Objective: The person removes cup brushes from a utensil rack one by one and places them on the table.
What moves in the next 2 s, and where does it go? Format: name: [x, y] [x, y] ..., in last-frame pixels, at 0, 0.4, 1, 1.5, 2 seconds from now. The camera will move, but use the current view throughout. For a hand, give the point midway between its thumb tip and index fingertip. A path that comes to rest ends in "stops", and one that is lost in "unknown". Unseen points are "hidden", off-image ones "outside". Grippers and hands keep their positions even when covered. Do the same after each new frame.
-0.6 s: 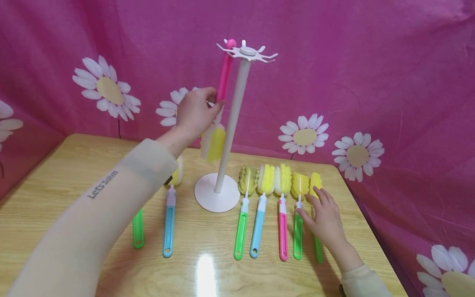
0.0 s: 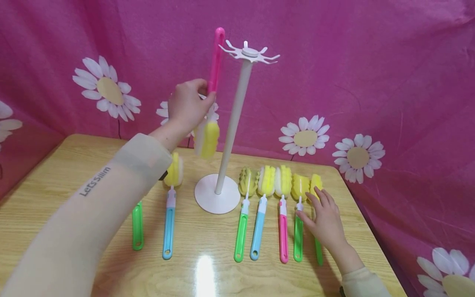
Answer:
pink-handled yellow and white sponge brush: [212, 93] [190, 93] [161, 128] [149, 155] hidden
left hand: [218, 94] [197, 94] [168, 130] [156, 159] unknown

